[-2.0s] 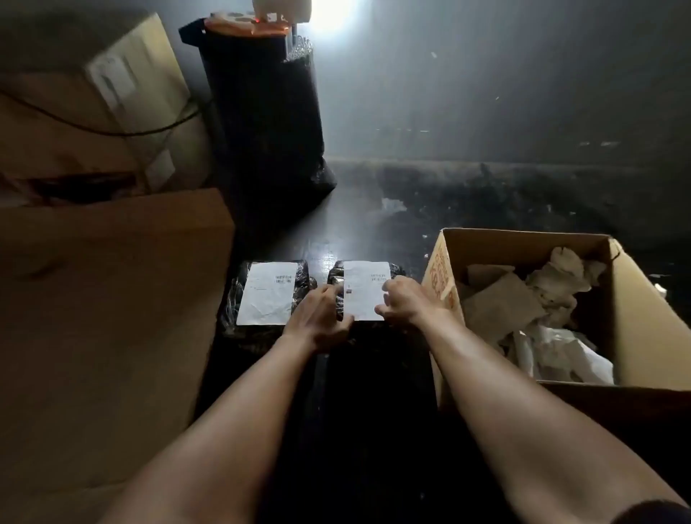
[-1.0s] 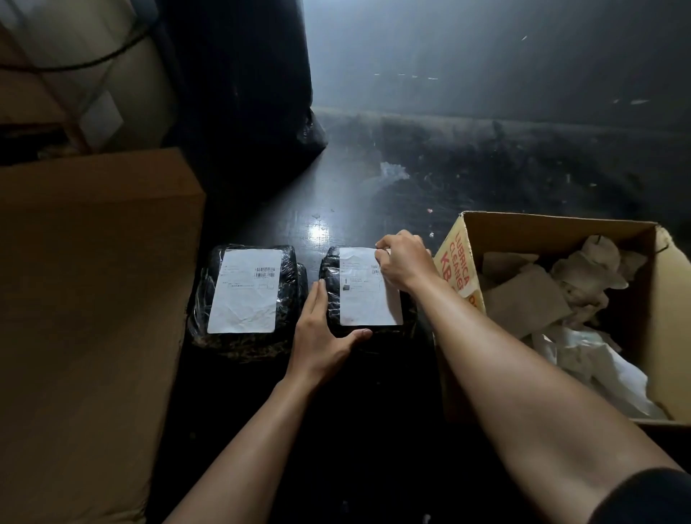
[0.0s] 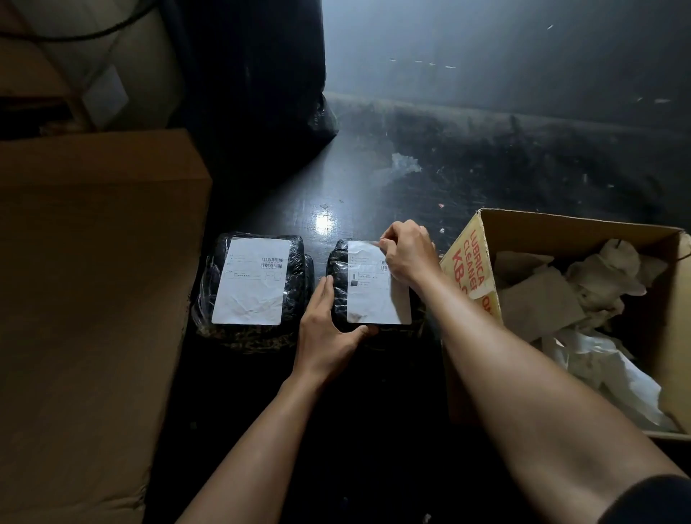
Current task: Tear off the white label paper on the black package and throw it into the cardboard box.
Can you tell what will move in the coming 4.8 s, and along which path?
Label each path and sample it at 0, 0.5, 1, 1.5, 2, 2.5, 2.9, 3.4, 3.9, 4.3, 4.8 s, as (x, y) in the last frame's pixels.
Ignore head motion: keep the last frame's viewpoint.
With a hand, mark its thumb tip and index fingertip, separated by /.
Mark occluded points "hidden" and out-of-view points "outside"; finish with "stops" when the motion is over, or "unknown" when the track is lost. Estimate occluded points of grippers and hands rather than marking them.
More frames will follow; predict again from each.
left hand: (371, 326)/(327, 277) (372, 325)/(328, 276) (371, 326)/(326, 278) (373, 327)/(326, 278) (372, 326)/(325, 279) (373, 322)/(325, 279) (373, 323)/(325, 281) (381, 327)/(327, 260) stops
right hand: (384, 238)/(384, 245) (367, 240)/(384, 244) (379, 231)/(380, 240) (376, 246)/(378, 246) (370, 238)/(375, 242) (367, 245)/(377, 248) (375, 246)/(379, 249) (371, 248)/(374, 241) (368, 241)/(373, 237) (365, 248)/(369, 249) (367, 254)/(369, 253)

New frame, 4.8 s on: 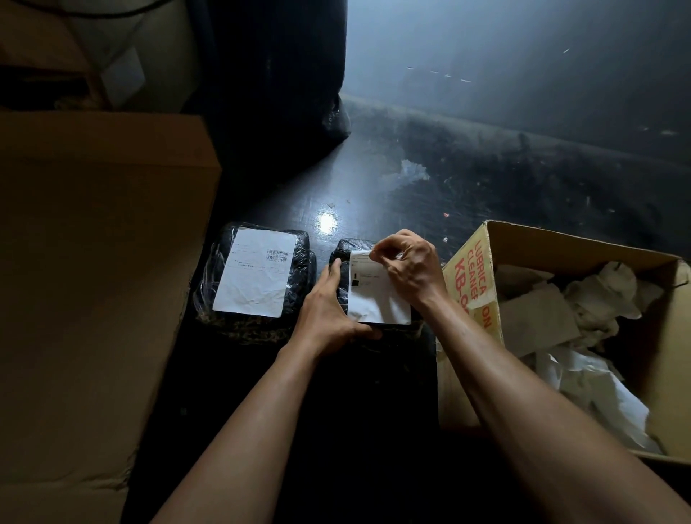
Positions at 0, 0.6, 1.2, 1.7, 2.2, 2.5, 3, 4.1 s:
white paper label with black mark: (378, 286) (378, 290) (377, 290) (379, 291) (380, 290) (379, 292) (378, 293) (381, 300)
right hand: (372, 255)/(374, 254) (376, 257)/(375, 255) (372, 253)/(374, 255) (375, 257)/(377, 257) (383, 254)/(382, 248) (380, 260)/(377, 255) (379, 265)/(377, 259) (389, 272)/(386, 266)

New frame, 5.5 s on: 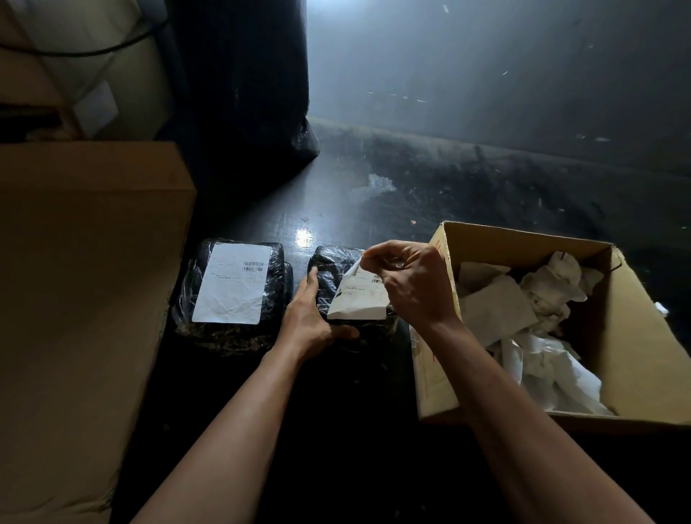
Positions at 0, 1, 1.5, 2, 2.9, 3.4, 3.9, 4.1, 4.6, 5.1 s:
white paper label with black mark: (361, 292) (386, 268) (426, 349) (606, 397) (537, 374) (544, 378) (503, 389) stops
left hand: (361, 333)/(313, 265) (363, 332)/(313, 270) (353, 312)/(336, 256) (470, 342)/(455, 272) (472, 332)/(466, 303) (468, 330)/(461, 287) (464, 331)/(453, 287) (464, 331)/(452, 286) (463, 330)/(448, 284) (477, 339)/(451, 296)
right hand: (366, 263)/(363, 257) (406, 238)/(399, 219) (452, 297)/(435, 292) (588, 330)/(592, 334) (536, 341)/(530, 342) (513, 347)/(522, 349) (522, 335)/(523, 350) (522, 345)/(524, 348) (531, 329)/(542, 358) (520, 347)/(521, 363)

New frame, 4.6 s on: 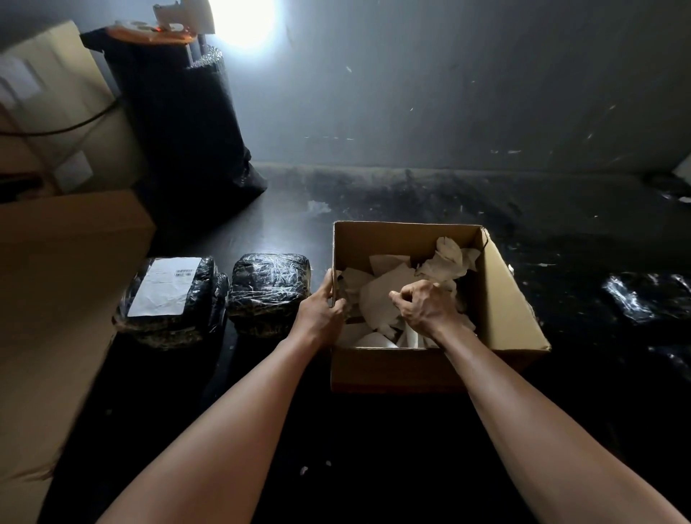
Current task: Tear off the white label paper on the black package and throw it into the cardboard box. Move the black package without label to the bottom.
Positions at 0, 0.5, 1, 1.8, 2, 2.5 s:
black plastic-wrapped package: (270, 284) (270, 284) (270, 284) (272, 285) (275, 287) (258, 303)
left hand: (342, 299)/(331, 266) (348, 303)/(333, 274) (311, 286)/(305, 282) (261, 320)/(228, 268) (261, 320)/(229, 269) (237, 349)/(207, 287)
right hand: (395, 291)/(407, 314) (381, 304)/(384, 317) (349, 292)/(356, 295) (270, 320)/(300, 263) (274, 324)/(308, 264) (257, 346)/(295, 288)

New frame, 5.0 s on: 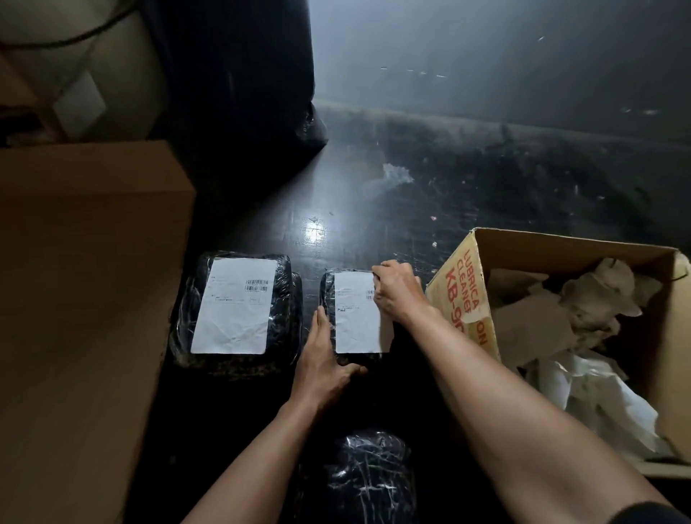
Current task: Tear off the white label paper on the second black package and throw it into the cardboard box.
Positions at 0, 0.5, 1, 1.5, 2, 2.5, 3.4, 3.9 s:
white paper label: (362, 312) (362, 311) (362, 313) (362, 313) (359, 315) (359, 319) (360, 329) (363, 336)
right hand: (379, 282)/(377, 284) (375, 272)/(375, 276) (363, 276)/(370, 258) (355, 273)/(358, 275) (353, 284)/(354, 282) (354, 289)/(354, 289) (356, 296)/(357, 293) (365, 304)/(364, 297)

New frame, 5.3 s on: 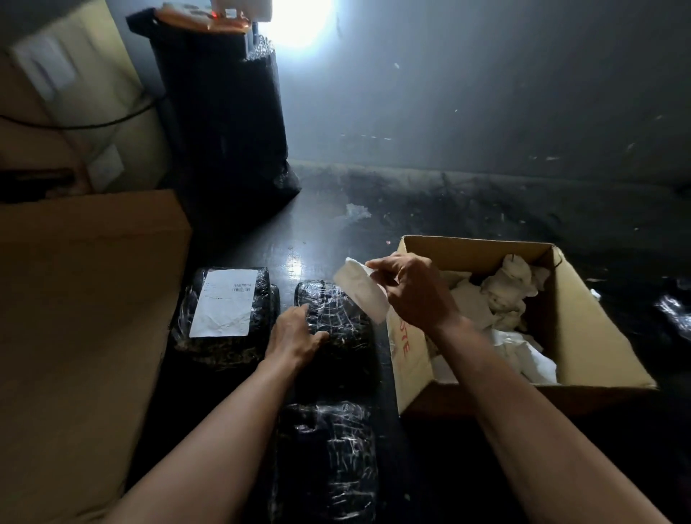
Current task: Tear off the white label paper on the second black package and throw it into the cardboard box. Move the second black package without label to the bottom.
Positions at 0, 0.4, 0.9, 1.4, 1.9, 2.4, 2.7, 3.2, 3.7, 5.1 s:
white paper label: (362, 290) (440, 301) (474, 316) (464, 330) (472, 345) (452, 326) (444, 328) stops
black plastic-wrapped package: (334, 319) (334, 319) (334, 319) (334, 319) (334, 319) (334, 319) (334, 319) (334, 319) (328, 316) (333, 346)
left hand: (329, 332)/(307, 306) (366, 300)/(354, 273) (432, 330)/(410, 308) (434, 334)/(417, 301) (431, 332)/(411, 295) (434, 333)/(412, 298) (431, 321)/(423, 315) (350, 333)/(327, 314) (324, 344)/(300, 314) (333, 394)/(287, 326)
right hand: (376, 273)/(369, 261) (452, 286)/(452, 285) (500, 318)/(503, 319) (489, 324)/(491, 327) (482, 331)/(485, 334) (493, 332)/(488, 332) (470, 326)/(471, 320) (377, 324)/(388, 302) (346, 349)/(358, 320) (337, 402)/(380, 333)

